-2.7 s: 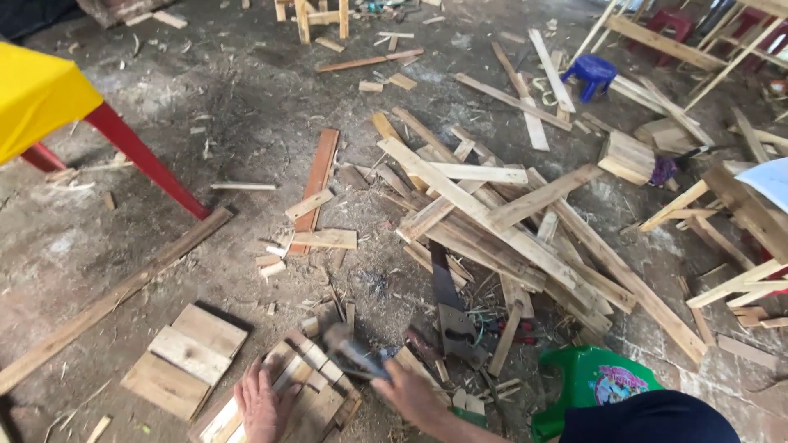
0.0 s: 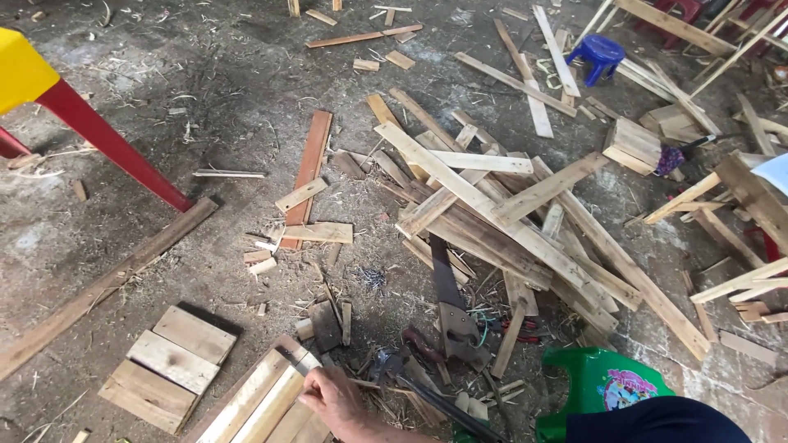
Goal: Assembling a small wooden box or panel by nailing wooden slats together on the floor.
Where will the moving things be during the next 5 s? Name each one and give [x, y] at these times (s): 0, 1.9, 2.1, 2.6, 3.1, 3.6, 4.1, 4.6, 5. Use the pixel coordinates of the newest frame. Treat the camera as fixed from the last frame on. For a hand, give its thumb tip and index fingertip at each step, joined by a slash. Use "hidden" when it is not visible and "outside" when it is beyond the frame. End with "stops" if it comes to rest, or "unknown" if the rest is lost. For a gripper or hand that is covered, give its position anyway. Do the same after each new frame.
short tan wooden slat: [291, 425] [291, 425] [291, 425] outside outside outside outside outside outside
right hand: [303, 395]/[311, 390] [293, 414]/[301, 396] [292, 426]/[289, 408] [291, 436]/[292, 412] [290, 438]/[293, 413] [290, 441]/[293, 415] [233, 435]/[221, 428] [277, 427]/[267, 436] [300, 430]/[302, 425]

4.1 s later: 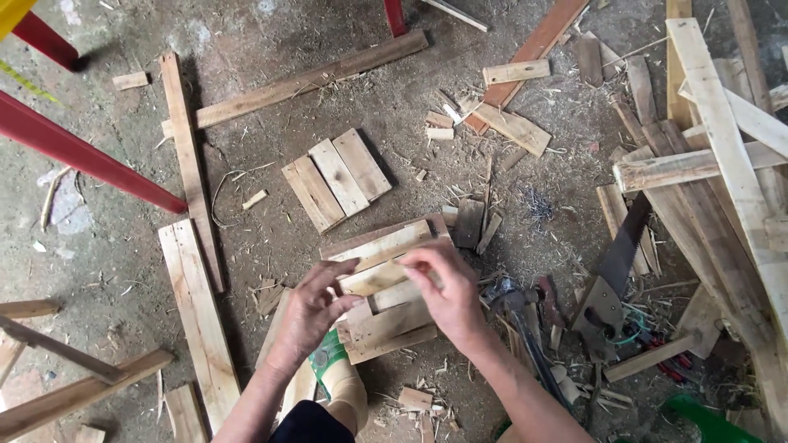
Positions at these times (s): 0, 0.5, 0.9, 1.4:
short tan wooden slat: [379, 276] [370, 278] [396, 296] [394, 297]
left hand: [366, 303]/[359, 267] [330, 293]/[329, 292] [349, 317]/[353, 310] [359, 329]/[353, 307]
right hand: [404, 266]/[401, 256] [427, 278]/[413, 278] [435, 289]/[436, 286] [429, 290]/[444, 281]

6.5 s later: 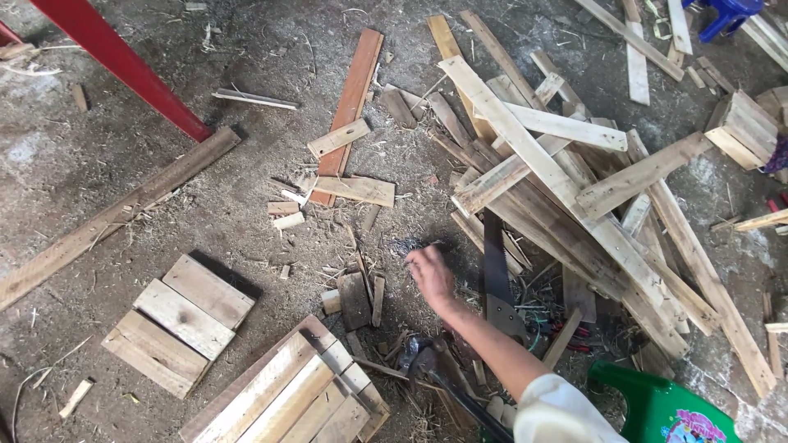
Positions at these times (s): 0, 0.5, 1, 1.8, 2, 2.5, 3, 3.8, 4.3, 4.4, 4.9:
hammer with dark handle: [453, 389] [453, 389] [453, 389] [453, 389] [453, 389] [453, 389] [453, 389] [453, 389] [449, 362] [440, 362] [384, 397]
small metal nail: hidden [395, 297] [388, 291] [328, 373] [331, 373] [333, 372] [337, 374] [338, 376] [340, 369] [340, 368] [332, 369]
right hand: [405, 266]/[407, 262] [393, 297]/[396, 294] [389, 293]/[386, 291] [330, 379]/[333, 375] [334, 375]/[335, 369] [339, 383]/[338, 369] [340, 378]/[343, 374] [407, 354]/[406, 347] [450, 373]/[457, 360] [442, 378]/[448, 370] [385, 414]/[388, 398]

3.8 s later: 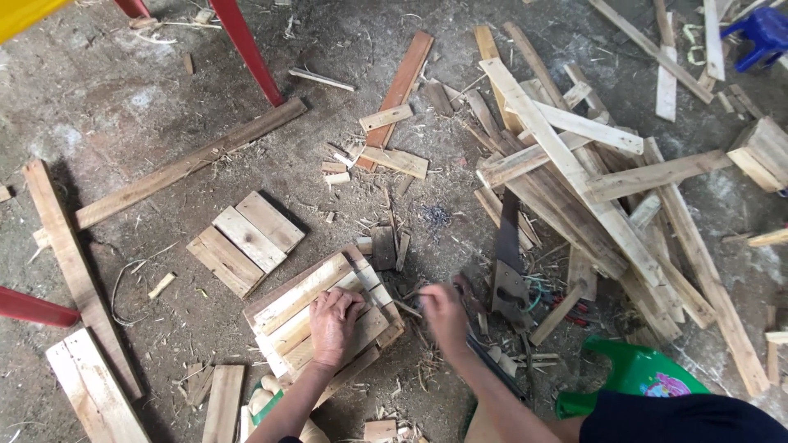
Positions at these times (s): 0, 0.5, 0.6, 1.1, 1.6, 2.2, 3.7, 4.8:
hammer with dark handle: [480, 351] [460, 319] [452, 312] [400, 320] [395, 318] [394, 316] [391, 308] [381, 310]
left hand: [365, 306]/[362, 304] [363, 300]/[361, 297] [363, 299]/[360, 296] [359, 297]/[357, 295] [357, 298]/[356, 297] [356, 297]/[357, 285] [358, 305]/[343, 273] [355, 304]/[340, 271]
right hand: [424, 300]/[423, 294] [460, 329]/[468, 320] [452, 327]/[459, 322] [400, 335]/[403, 325] [397, 331]/[398, 321] [393, 330]/[400, 319] [393, 322]/[397, 311] [386, 323]/[394, 313]

